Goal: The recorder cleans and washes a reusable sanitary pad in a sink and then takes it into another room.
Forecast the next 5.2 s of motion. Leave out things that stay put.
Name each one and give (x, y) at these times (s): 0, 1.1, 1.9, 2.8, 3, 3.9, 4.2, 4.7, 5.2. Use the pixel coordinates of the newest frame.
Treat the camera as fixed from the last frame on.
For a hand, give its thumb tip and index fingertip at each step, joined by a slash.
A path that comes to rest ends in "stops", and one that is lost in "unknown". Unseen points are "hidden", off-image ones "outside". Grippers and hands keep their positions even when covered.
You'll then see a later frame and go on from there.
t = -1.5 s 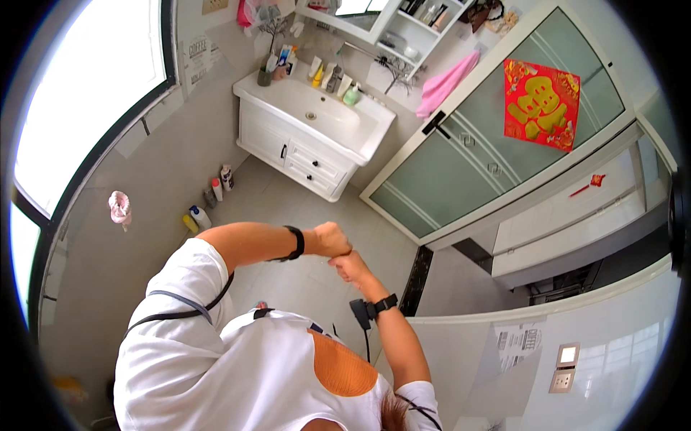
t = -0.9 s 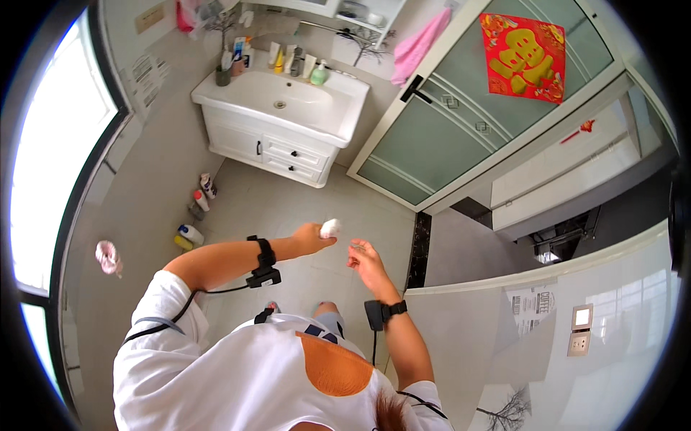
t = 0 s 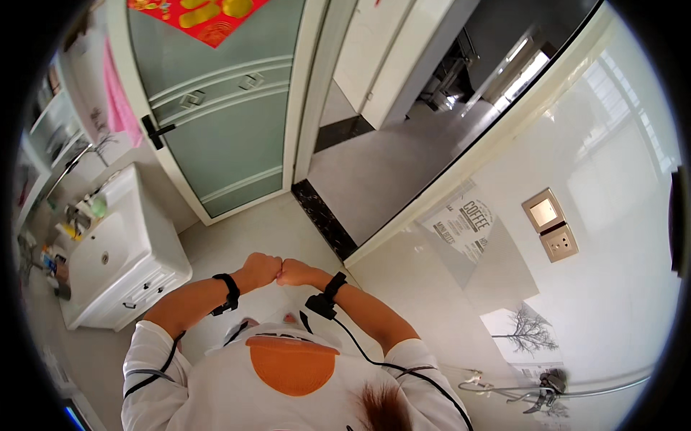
white cloth with pink trim: hidden (258, 189) (357, 142) (420, 160) (420, 169) (605, 42) hidden (532, 126) (425, 181)
left hand: (277, 270)/(272, 264) (267, 190)/(261, 193) (357, 133)/(357, 139) (419, 150)/(411, 153) (415, 161)/(409, 163) (417, 175)/(415, 176) (419, 174)/(417, 175) (423, 167)/(420, 166) (416, 166)/(414, 168)
right hand: (279, 277)/(285, 277) (325, 224)/(331, 225) (364, 146)/(365, 139) (432, 165)/(430, 163) (425, 175)/(426, 178) (605, 54)/(615, 39) unknown

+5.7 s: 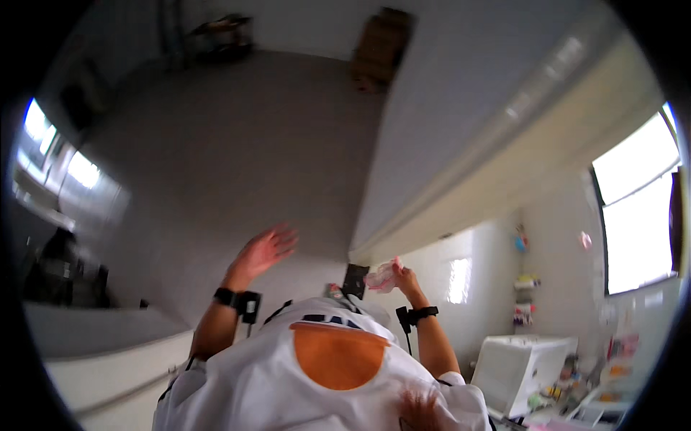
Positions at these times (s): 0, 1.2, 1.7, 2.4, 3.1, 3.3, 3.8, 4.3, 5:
white cloth with pink trim: (381, 277) (201, 194) (159, 145) (101, 118) (92, 116) (87, 121) (71, 154) (63, 142) (51, 149)
left hand: (268, 231)/(283, 226) (183, 196)/(188, 196) (135, 161)/(144, 157) (90, 123)/(101, 119) (86, 119)/(91, 119) (79, 125)/(85, 125) (71, 149)/(71, 152) (60, 143)/(61, 146) (47, 157)/(47, 156)
right hand: (393, 262)/(392, 272) (219, 181)/(214, 181) (169, 127)/(167, 130) (122, 100)/(124, 99) (95, 106)/(96, 106) (100, 99)/(100, 99) (182, 113)/(185, 111) (83, 134)/(84, 145) (55, 141)/(55, 142)

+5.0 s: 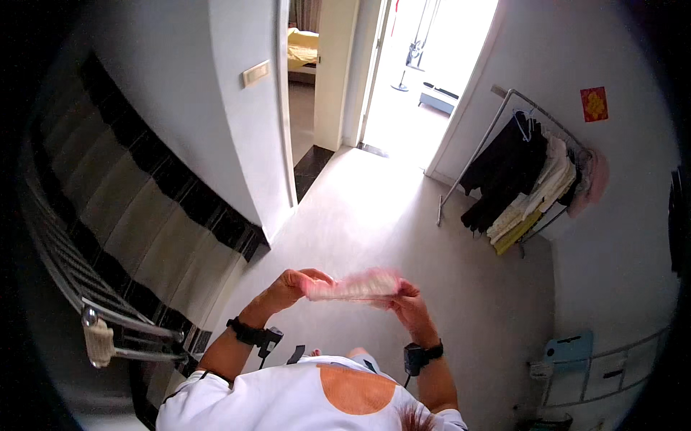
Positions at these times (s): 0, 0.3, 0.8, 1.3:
white cloth with pink trim: (352, 287) (368, 228) (370, 179) (372, 125)
left hand: (312, 291)/(318, 289) (344, 214)/(349, 211) (350, 171)/(354, 174) (369, 120)/(373, 124)
right hand: (385, 292)/(381, 287) (401, 221)/(395, 217) (389, 171)/(381, 176) (377, 120)/(364, 123)

